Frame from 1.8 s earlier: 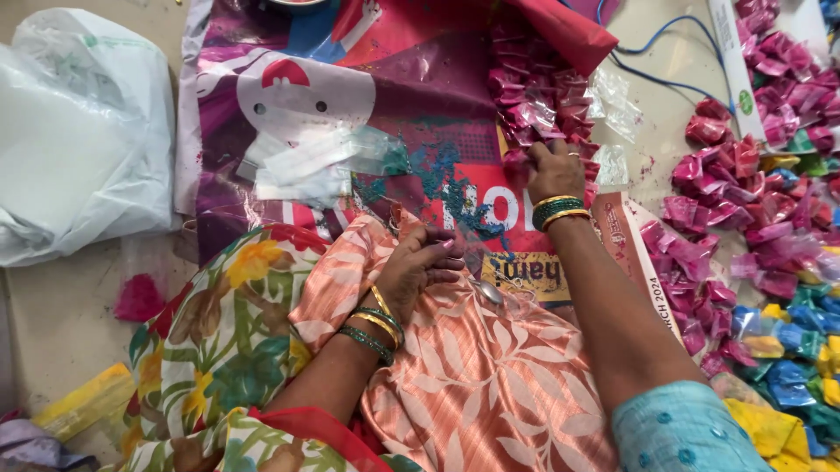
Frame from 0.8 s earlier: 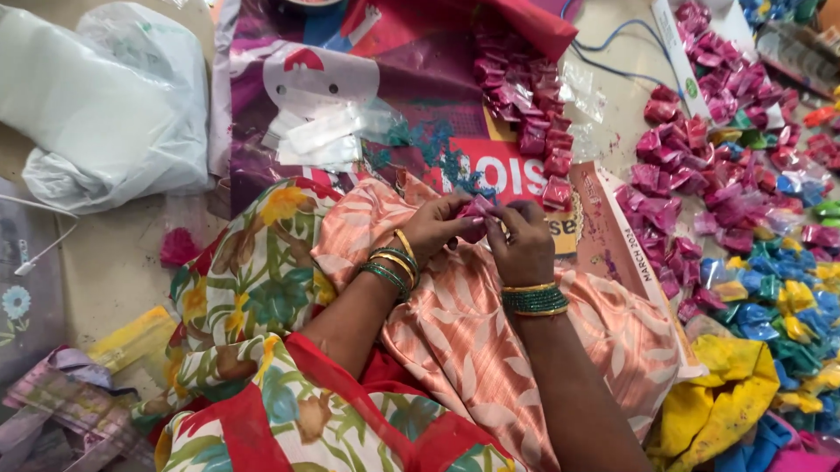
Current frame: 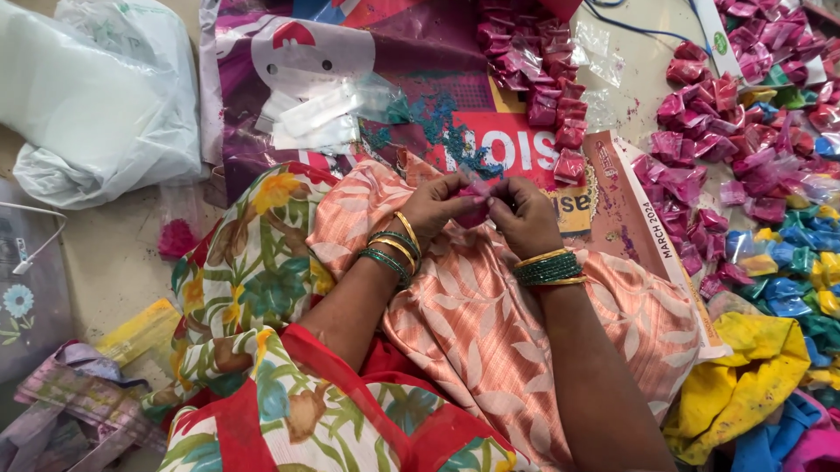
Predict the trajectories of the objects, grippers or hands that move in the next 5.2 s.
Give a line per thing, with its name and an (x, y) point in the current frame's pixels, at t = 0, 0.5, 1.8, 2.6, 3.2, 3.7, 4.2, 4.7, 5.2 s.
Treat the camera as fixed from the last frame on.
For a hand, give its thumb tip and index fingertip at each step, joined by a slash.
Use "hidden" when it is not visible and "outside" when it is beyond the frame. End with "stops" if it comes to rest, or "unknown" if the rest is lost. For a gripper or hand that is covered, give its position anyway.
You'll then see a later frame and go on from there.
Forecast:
small pink powder packet: (472, 205) (457, 199) (458, 209) (466, 211) (454, 207) stops
small metal stapler: (492, 226) (492, 226) (503, 153) (488, 162) (468, 197) stops
left hand: (476, 200)/(481, 190) (459, 170)/(461, 178) (456, 185)/(469, 174) (459, 190)/(463, 186) (449, 187)/(446, 186) stops
right hand: (491, 201)/(492, 196) (513, 196)/(507, 185) (482, 182)/(466, 153) (480, 192)/(478, 191) (468, 207)/(472, 207) (476, 214)/(474, 208) (470, 207)/(478, 209) stops

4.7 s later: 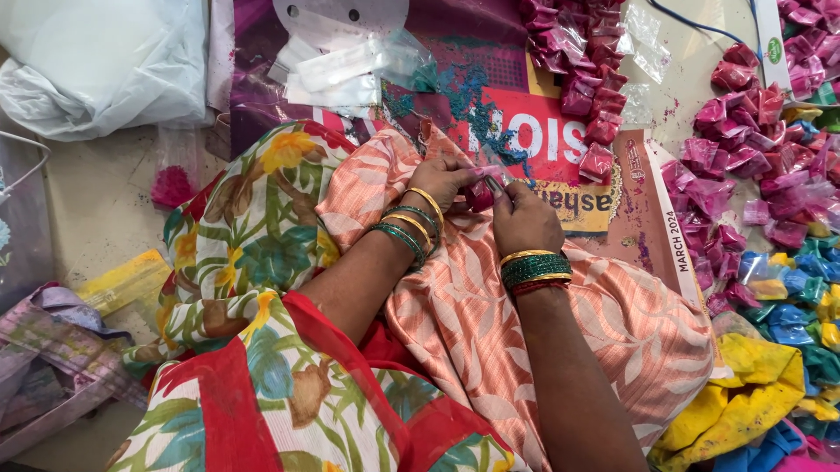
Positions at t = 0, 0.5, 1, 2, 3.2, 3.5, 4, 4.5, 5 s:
small metal stapler: (495, 187) (498, 186) (493, 183) (497, 190) (515, 182) (514, 167) (525, 167) stops
left hand: (476, 171)/(475, 171) (476, 171)/(476, 170) (482, 183)/(482, 183) (478, 176)/(479, 175) (481, 175)/(484, 173) (483, 173)/(484, 172) (481, 177)/(475, 169) (477, 191)/(479, 175) (473, 156)/(473, 153)
right hand: (498, 190)/(505, 191) (500, 192)/(503, 194) (498, 190)/(500, 189) (499, 194)/(500, 198) (511, 179)/(508, 173) (495, 187)/(498, 177) (498, 184)/(500, 180) (497, 184)/(499, 182) (503, 180)/(504, 177)

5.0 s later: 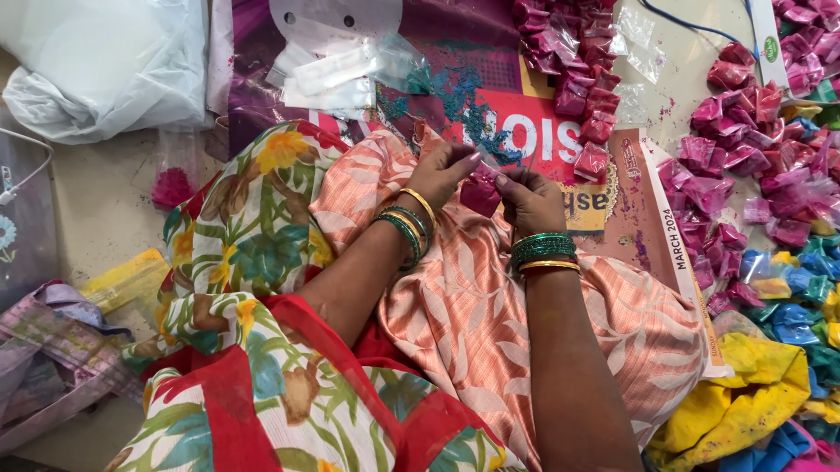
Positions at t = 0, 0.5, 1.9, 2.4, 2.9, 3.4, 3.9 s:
small metal stapler: (520, 170) (538, 170) (512, 185) (523, 182) (510, 183) (526, 183) (527, 184)
left hand: (473, 155)/(473, 152) (481, 171)/(484, 173) (482, 175)/(488, 175) (478, 172)/(479, 177) (481, 173)/(483, 176) stops

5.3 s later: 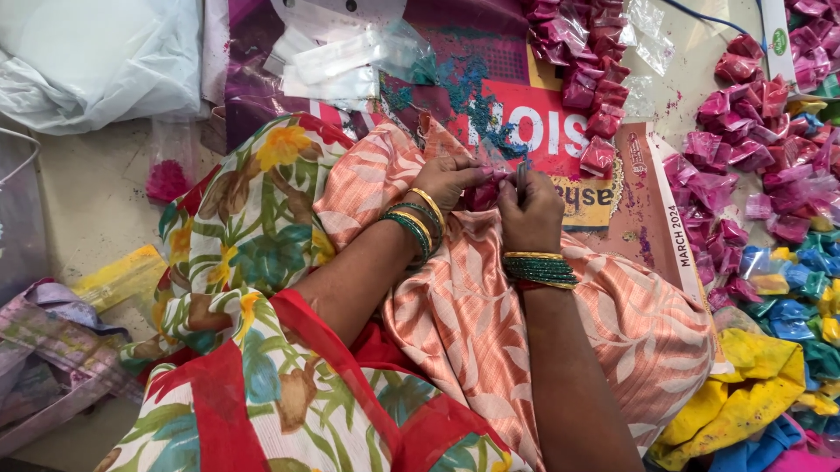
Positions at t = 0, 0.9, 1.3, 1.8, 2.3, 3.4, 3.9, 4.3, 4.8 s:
small pink powder packet: (484, 191) (483, 196) (490, 190) (489, 191) (498, 193) (501, 186) (498, 181) (500, 178) (497, 198)
small metal stapler: (521, 181) (510, 181) (527, 178) (524, 179) (527, 173) (534, 166) (546, 169) (546, 177) (508, 193)
right hand: (506, 182)/(513, 187) (500, 189)/(514, 187) (507, 183)/(512, 188) (512, 181)/(518, 185) (511, 186)/(511, 173) (513, 180)/(523, 163) (510, 173)/(524, 162) (515, 178)/(516, 171) (503, 197)/(513, 182)

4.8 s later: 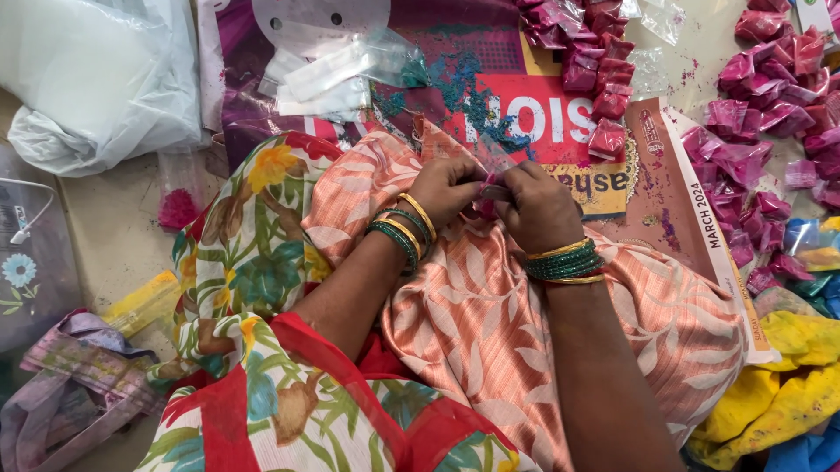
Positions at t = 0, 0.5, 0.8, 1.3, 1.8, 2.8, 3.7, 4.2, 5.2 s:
small pink powder packet: (490, 198) (488, 211) (482, 216) (481, 216) (482, 220) (482, 215) (475, 174) (486, 181) (483, 186)
small metal stapler: (499, 193) (493, 202) (492, 202) (482, 204) (485, 210) (492, 198) (484, 152) stops
left hand: (484, 183)/(488, 182) (490, 191)/(496, 191) (489, 198)/(495, 198) (487, 195)/(493, 196) (485, 200)/(498, 196) (489, 196)/(491, 193) (470, 161)/(467, 167) (480, 161)/(482, 156) (481, 170)/(484, 167)
right hand: (494, 197)/(502, 181) (496, 210)/(498, 192) (497, 213)/(492, 193) (490, 216)/(492, 194) (490, 215)/(490, 195) (491, 198)/(492, 188) (484, 184)/(485, 168) (505, 164)/(501, 153) (503, 162)/(515, 147)

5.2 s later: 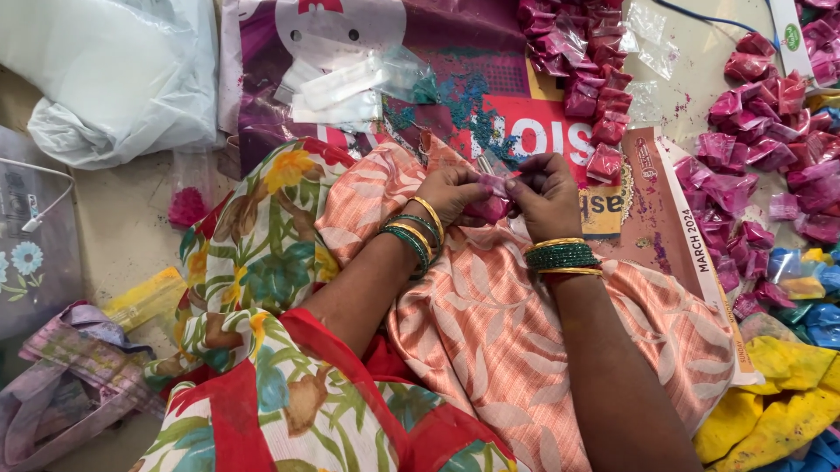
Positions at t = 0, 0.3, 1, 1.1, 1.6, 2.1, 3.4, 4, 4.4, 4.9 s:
small pink powder packet: (488, 202) (486, 202) (478, 207) (478, 207) (481, 217) (481, 208) (480, 221) (489, 203) (496, 213) (478, 226)
left hand: (487, 186)/(489, 184) (485, 186)/(490, 183) (486, 189)/(486, 188) (485, 192)/(485, 191) (480, 201)/(478, 198) (481, 188)/(484, 184) (483, 197)/(483, 195) (481, 188)/(483, 181) (495, 202)/(498, 191) (487, 204)/(492, 197)
right hand: (509, 179)/(521, 165) (505, 184)/(508, 179) (493, 196)/(501, 191) (494, 198)/(502, 191) (540, 185)/(548, 181) (501, 198)/(504, 191) (520, 187)/(535, 177) (496, 223)/(508, 165) (515, 193)/(509, 178) (503, 210)/(505, 187)

